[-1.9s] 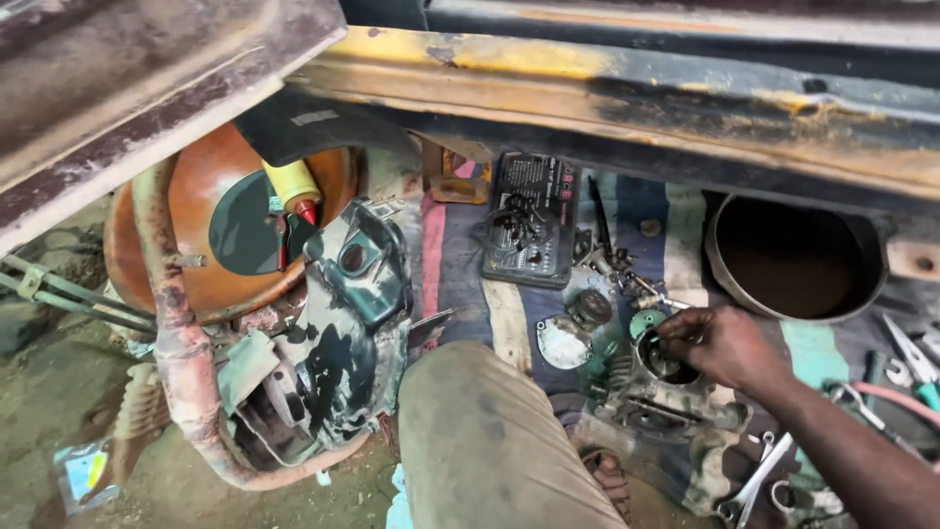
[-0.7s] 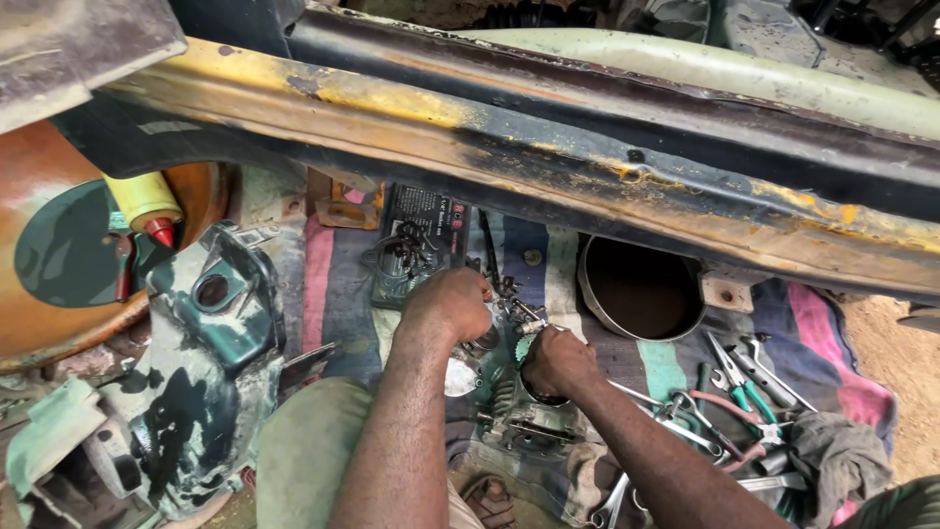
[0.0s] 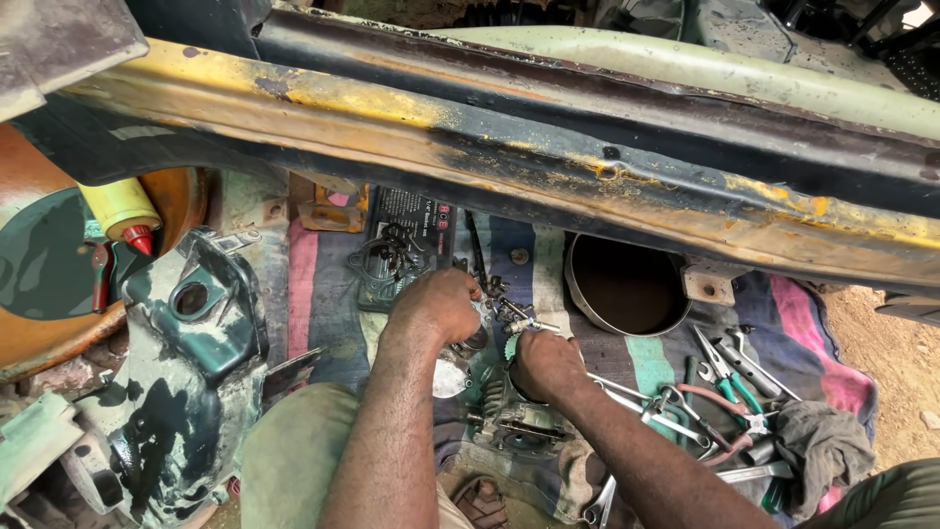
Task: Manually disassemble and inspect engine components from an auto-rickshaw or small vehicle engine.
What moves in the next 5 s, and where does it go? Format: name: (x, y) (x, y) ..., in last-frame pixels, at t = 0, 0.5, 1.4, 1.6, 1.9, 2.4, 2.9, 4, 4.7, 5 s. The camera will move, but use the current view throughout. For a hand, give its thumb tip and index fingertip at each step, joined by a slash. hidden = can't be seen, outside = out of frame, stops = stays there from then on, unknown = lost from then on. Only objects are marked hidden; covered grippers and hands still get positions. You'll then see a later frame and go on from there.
green-handled long-nose pliers: (723, 372) (723, 372) (723, 372) (723, 372) (723, 372) (723, 372) (723, 372) (710, 364) (717, 491) (673, 454)
left hand: (457, 326)/(472, 296) (455, 326)/(472, 296) (455, 328)/(476, 300) (454, 329)/(476, 299) (457, 329)/(475, 299) (456, 332)/(474, 300) (467, 338)/(489, 313) (513, 365)/(516, 366) (524, 350)/(518, 357) (527, 349)/(504, 345)
right hand: (524, 368)/(533, 356) (521, 366)/(537, 359) (525, 371)/(536, 369) (520, 372)/(525, 367) (517, 374)/(524, 368) (516, 372)/(526, 366) (514, 374)/(524, 372) (700, 394)/(729, 394) (760, 527)/(717, 468) unknown

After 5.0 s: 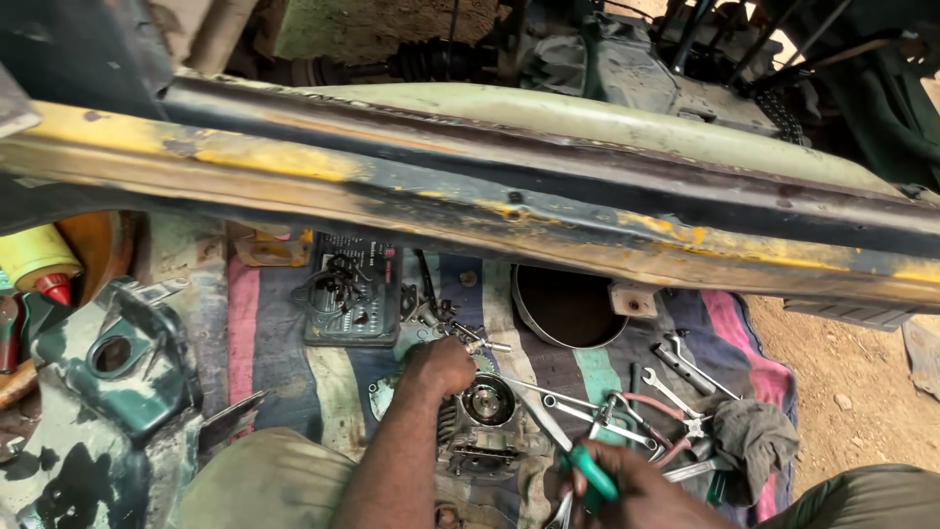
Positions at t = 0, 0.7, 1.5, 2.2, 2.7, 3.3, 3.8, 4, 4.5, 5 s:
green-handled long-nose pliers: (607, 459) (508, 383) (522, 417) (519, 425) (540, 394) (573, 400) (610, 407) stops
short steel rocker shaft: hidden hidden hidden (478, 395) (490, 346) (482, 332) (466, 334) (464, 337) (447, 324) (440, 327)
left hand: (476, 367)/(455, 365) (476, 374)/(455, 352) (458, 377)/(454, 362) (461, 382)/(458, 368) (489, 370)/(492, 354) (471, 346)/(475, 330) (466, 349)/(465, 334) (464, 350)/(462, 339) (433, 348)/(439, 323) (417, 387)/(416, 377)

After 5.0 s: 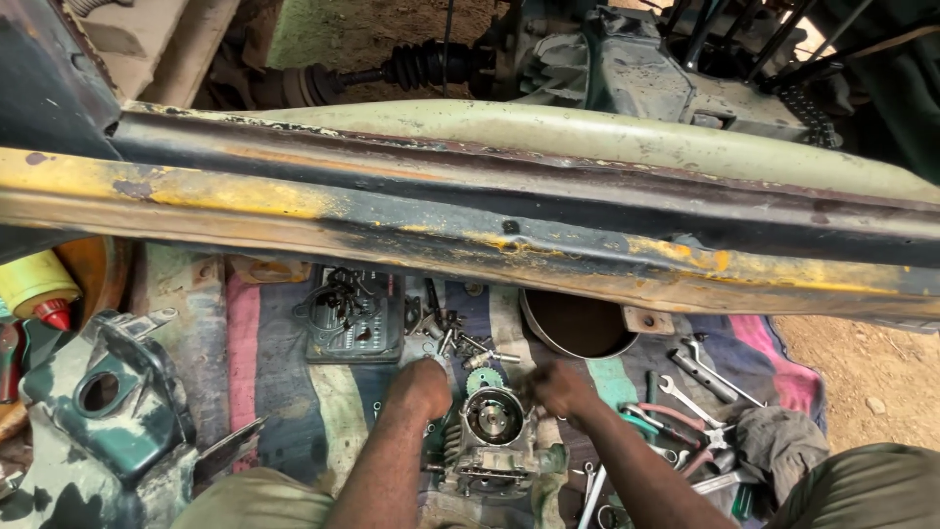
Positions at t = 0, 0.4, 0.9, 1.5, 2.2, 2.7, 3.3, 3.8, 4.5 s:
left hand: (437, 399)/(436, 388) (452, 407)/(449, 401) (452, 396)/(438, 400) (444, 392)/(418, 397) (444, 386)/(422, 399) (439, 385)/(419, 396) (442, 383)/(409, 393) (439, 383)/(419, 394) (438, 387)/(432, 397)
right hand: (530, 388)/(522, 392) (537, 409)/(530, 406) (537, 409)/(529, 403) (522, 409)/(519, 415) (521, 417)/(512, 408) (521, 415)/(509, 403) (529, 408)/(518, 394) (518, 406)/(515, 409) (535, 408)/(515, 386)

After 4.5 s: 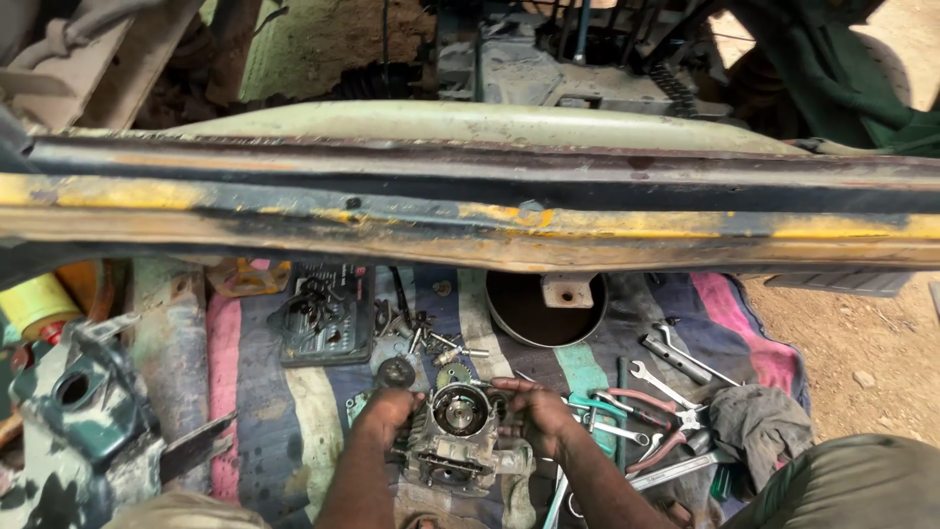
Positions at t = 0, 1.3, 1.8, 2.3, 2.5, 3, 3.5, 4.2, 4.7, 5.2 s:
finned metal cylinder head: (457, 439) (455, 451) (457, 452) (452, 450) (456, 450) (455, 452) (452, 447) (459, 449) (448, 452) (451, 459)
small steel rocker arm: hidden hidden hidden (514, 403) (497, 383) (496, 368) (481, 372) (495, 390) hidden hidden
left hand: (422, 394)/(418, 406) (421, 403)/(415, 413) (423, 401)/(422, 413) (413, 399)/(409, 414) (425, 398)/(405, 414) (421, 397)/(404, 403) (473, 355)/(471, 348) (423, 386)/(410, 387) (410, 407)/(410, 415) (420, 406)/(416, 411)
right hand: (510, 406)/(490, 387) (489, 405)/(484, 405) (500, 433)/(491, 416) (516, 398)/(503, 400) (512, 381)/(497, 376) (510, 369)/(493, 356) (499, 371)/(482, 361) (506, 384)/(495, 378) (499, 377)/(488, 365) (466, 419)/(466, 406)

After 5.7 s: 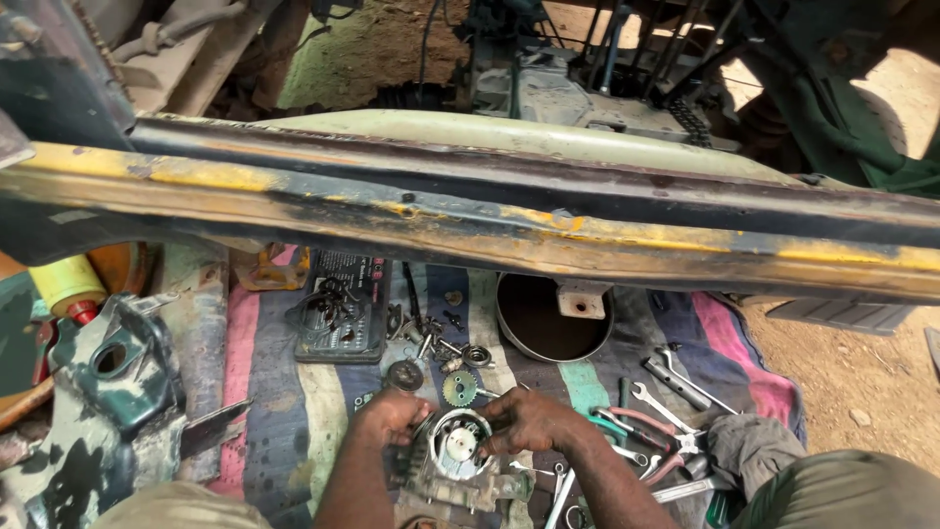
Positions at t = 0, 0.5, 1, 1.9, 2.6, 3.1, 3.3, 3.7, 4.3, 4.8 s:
left hand: (428, 403)/(430, 413) (432, 409)/(433, 418) (412, 343)/(419, 341) (424, 428)/(431, 422) (417, 421)/(424, 421) (418, 419)/(419, 406) (413, 418)/(412, 408) (410, 425)/(420, 417) (412, 419)/(418, 413) (418, 418)/(419, 410)

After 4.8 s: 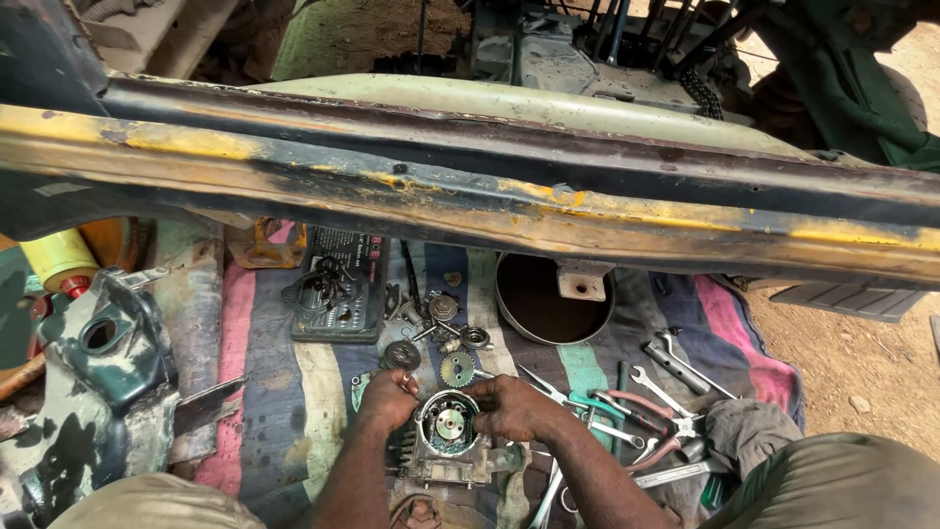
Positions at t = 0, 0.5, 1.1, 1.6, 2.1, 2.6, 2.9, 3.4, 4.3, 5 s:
left hand: (415, 405)/(416, 397) (411, 407)/(418, 395) (412, 398)/(420, 390) (415, 397)/(417, 395) (410, 405)/(414, 399) (407, 411)/(410, 410) (403, 408)/(411, 406) (407, 401)/(412, 402) (428, 361)/(439, 345) (431, 355)/(443, 344)
right hand: (476, 431)/(466, 400) (476, 431)/(468, 398) (474, 429)/(467, 397) (474, 429)/(466, 396) (477, 430)/(465, 397) (475, 425)/(470, 391) (466, 425)/(468, 393) (466, 421)/(466, 394) (460, 343)/(452, 326) (472, 340)/(460, 332)

